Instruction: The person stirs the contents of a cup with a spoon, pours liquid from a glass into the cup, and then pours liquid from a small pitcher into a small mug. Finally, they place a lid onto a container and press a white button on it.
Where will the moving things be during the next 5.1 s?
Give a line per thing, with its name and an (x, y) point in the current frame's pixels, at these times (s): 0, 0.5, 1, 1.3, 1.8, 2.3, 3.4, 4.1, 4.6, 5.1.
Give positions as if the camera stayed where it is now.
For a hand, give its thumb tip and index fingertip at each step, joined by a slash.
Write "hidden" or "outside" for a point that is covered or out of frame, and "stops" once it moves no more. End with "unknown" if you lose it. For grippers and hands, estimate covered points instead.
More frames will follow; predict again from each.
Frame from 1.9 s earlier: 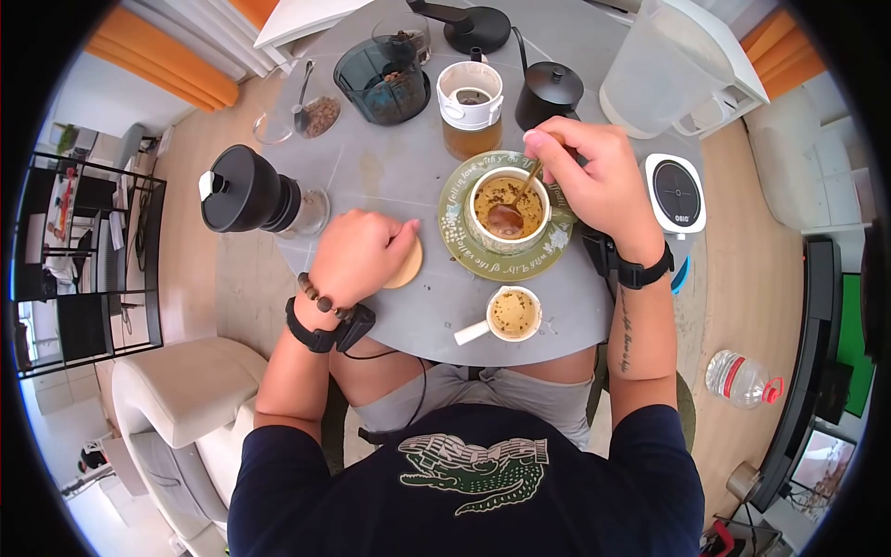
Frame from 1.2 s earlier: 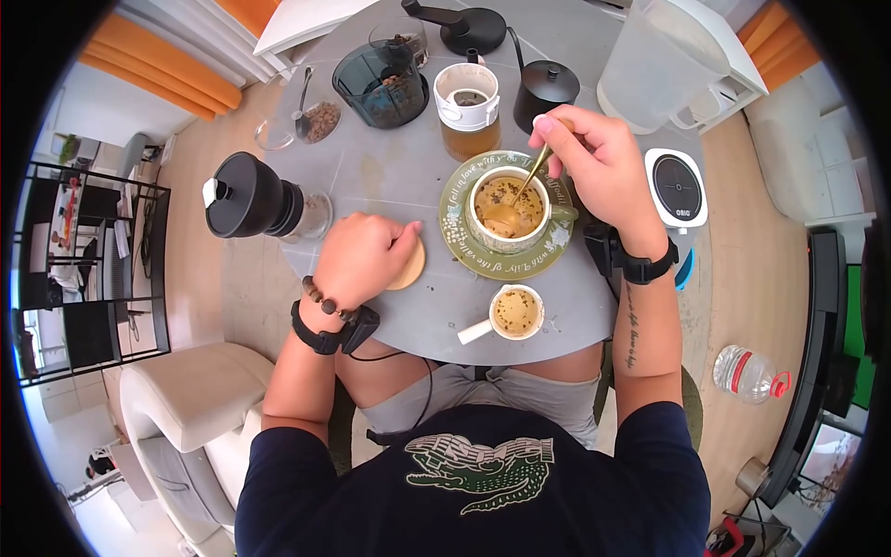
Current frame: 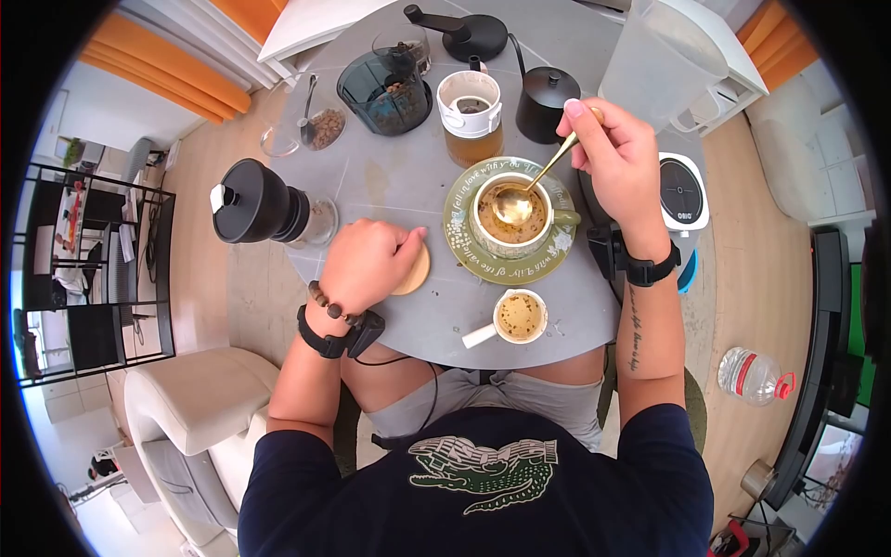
gold spoon: (544, 170) (549, 168) (558, 126) (536, 90) (514, 80) (549, 99) (537, 180) stops
right hand: (565, 104)/(558, 132) (565, 103)/(559, 133) (610, 83)/(582, 95) (607, 76)/(575, 81) (576, 95)/(557, 78) (636, 88)/(601, 86) (548, 128)/(552, 144) stops

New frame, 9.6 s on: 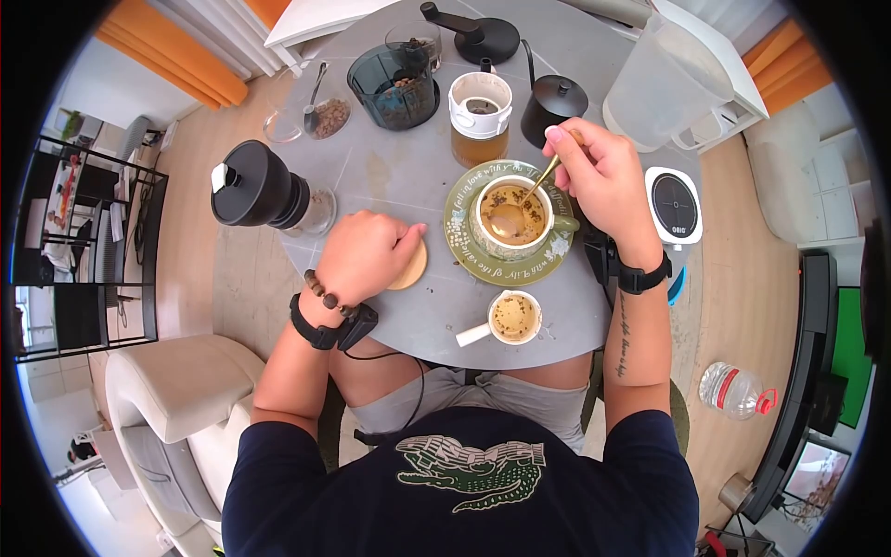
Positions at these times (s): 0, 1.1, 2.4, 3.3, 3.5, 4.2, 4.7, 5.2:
gold spoon: (539, 181) (547, 174) (554, 174) (553, 171) (553, 175) (553, 174) (544, 185) (544, 202)
right hand: (547, 132)/(547, 154) (571, 117)/(566, 144) (586, 111)/(574, 142) (591, 108)/(572, 137) (580, 111)/(569, 140) (572, 123)/(568, 142) (546, 150)/(546, 158) (535, 167)/(539, 168)

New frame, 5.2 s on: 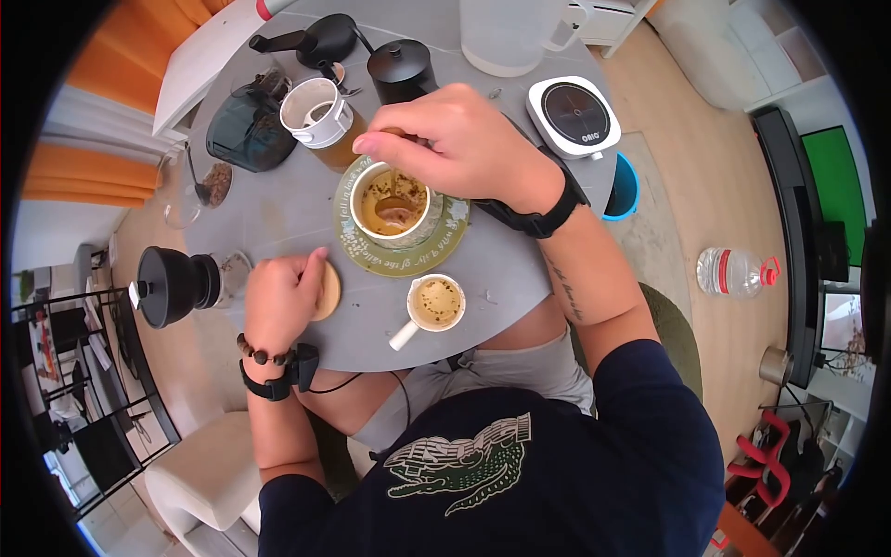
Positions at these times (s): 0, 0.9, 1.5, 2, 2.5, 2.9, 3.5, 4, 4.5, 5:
gold spoon: (394, 181) (398, 171) (390, 158) (393, 171) (394, 166) (385, 168) (390, 170) stops
left hand: (323, 251)/(314, 291) (321, 255)/(314, 285) (322, 263)/(317, 274) (326, 273)/(314, 288) stops
right hand: (363, 153)/(377, 149) (363, 131)/(387, 137) (375, 107)/(392, 122) (365, 127)/(385, 128) (370, 118)/(390, 129) (366, 113)/(387, 125) (366, 115)/(388, 130) (367, 111)/(388, 129) (368, 108)/(392, 126) (372, 102)/(394, 123)

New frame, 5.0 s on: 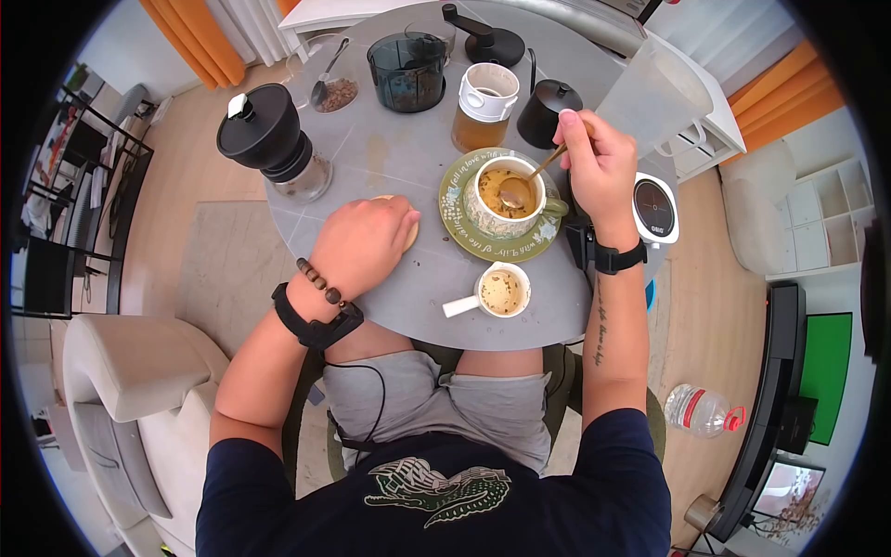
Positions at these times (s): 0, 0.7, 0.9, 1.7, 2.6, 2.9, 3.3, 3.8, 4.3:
right hand: (561, 113)/(557, 137) (549, 116)/(546, 138) (552, 117)/(551, 139) (540, 124)/(539, 145) (549, 116)/(547, 137) (551, 115)/(546, 137) (548, 118)/(547, 140) (550, 117)/(549, 141) (556, 117)/(553, 143)

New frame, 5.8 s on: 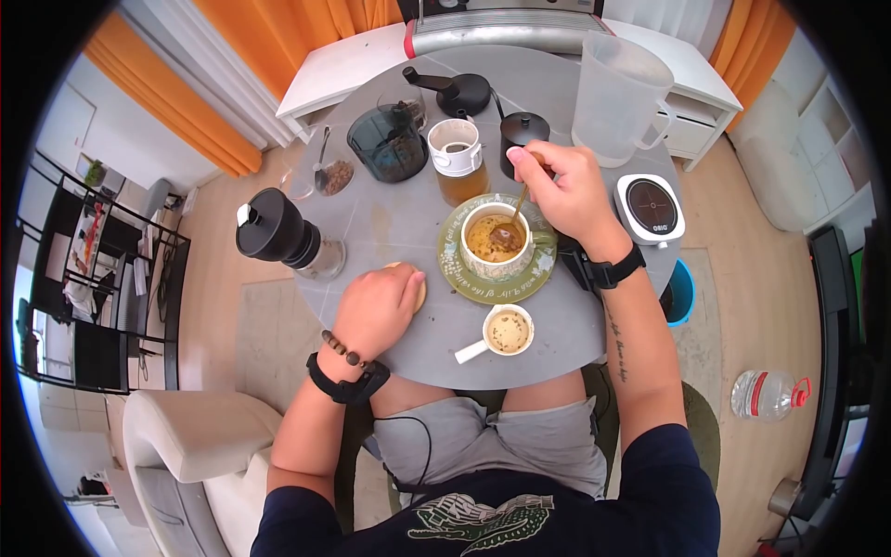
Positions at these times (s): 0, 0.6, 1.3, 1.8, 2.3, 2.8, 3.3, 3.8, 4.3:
gold spoon: (518, 207) (511, 210) (514, 208) (511, 205) (511, 208) (510, 208) (509, 208) (510, 201) (496, 211)
right hand: (511, 156)/(520, 173) (509, 156)/(517, 178) (510, 157)/(521, 177) (505, 162)/(514, 177) (504, 164)/(514, 179) (504, 162)/(516, 182) (503, 166)/(514, 180) (510, 161)/(519, 174) (495, 172)/(508, 185)

